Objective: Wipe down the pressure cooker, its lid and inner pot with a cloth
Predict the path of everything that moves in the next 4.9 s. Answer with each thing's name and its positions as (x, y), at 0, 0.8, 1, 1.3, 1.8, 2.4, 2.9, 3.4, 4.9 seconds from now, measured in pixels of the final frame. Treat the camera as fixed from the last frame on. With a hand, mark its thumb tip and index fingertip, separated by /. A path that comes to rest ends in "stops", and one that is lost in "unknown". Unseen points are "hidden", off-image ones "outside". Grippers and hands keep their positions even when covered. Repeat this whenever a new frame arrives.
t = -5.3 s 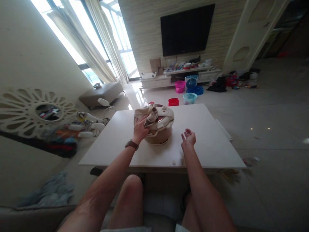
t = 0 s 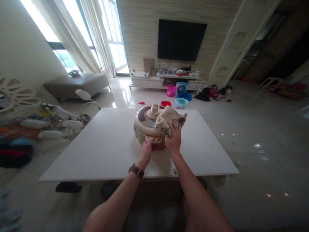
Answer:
beige patterned cloth: (170, 121) (160, 124) (165, 124) (178, 122) (178, 134) (174, 142) hidden hidden (169, 147)
right hand: (168, 135)/(167, 122) (161, 139)/(158, 126) (165, 138)/(162, 126) (176, 129)/(179, 123) (176, 136)/(177, 134) (170, 142)/(170, 139) unknown

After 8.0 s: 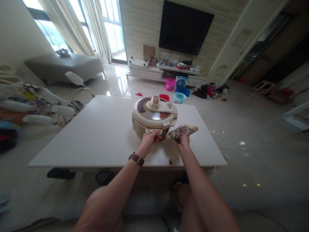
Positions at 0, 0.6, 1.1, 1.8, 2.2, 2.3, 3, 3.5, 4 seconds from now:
cream and brown pressure cooker: (154, 119) (146, 122) (144, 123) (142, 130) (142, 130) (143, 130) (151, 122) (152, 119) (153, 117)
left hand: (162, 130)/(160, 134) (133, 131)/(128, 136) (156, 135)/(157, 139) (132, 148)/(129, 152) (129, 146)/(122, 132) (129, 146)/(123, 132) (138, 130)/(130, 119) unknown

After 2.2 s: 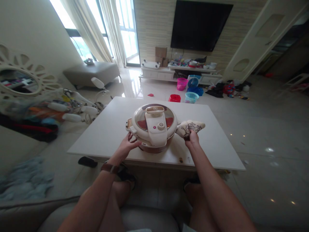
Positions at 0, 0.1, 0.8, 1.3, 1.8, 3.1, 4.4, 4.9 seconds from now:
cream and brown pressure cooker: (154, 128) (155, 127) (162, 120) (163, 118) (164, 116) (166, 113) stops
beige patterned cloth: (190, 129) (190, 129) (194, 130) (195, 130) (193, 130) (171, 127) (151, 108) (134, 115)
left hand: (142, 141)/(136, 129) (142, 141)/(137, 128) (150, 127)/(143, 117) unknown
right hand: (187, 126)/(188, 127) (187, 127)/(188, 127) (192, 129)/(194, 127) (193, 128)/(194, 128) (191, 128)/(193, 128) (170, 139)/(174, 134) (176, 132)/(176, 131) (177, 131)/(177, 130)

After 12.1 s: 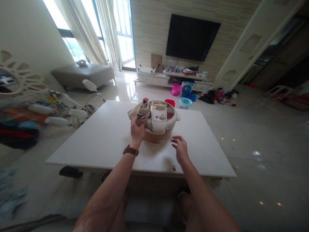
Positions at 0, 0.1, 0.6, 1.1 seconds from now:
beige patterned cloth: (140, 112) (136, 112) (122, 116) (168, 135)
left hand: (145, 120)/(142, 116) (139, 119)/(137, 116) (114, 118)/(123, 113) (160, 132)/(166, 132)
right hand: (175, 139)/(174, 139) (175, 139)/(174, 139) (167, 139)/(165, 140) (171, 141)/(168, 138)

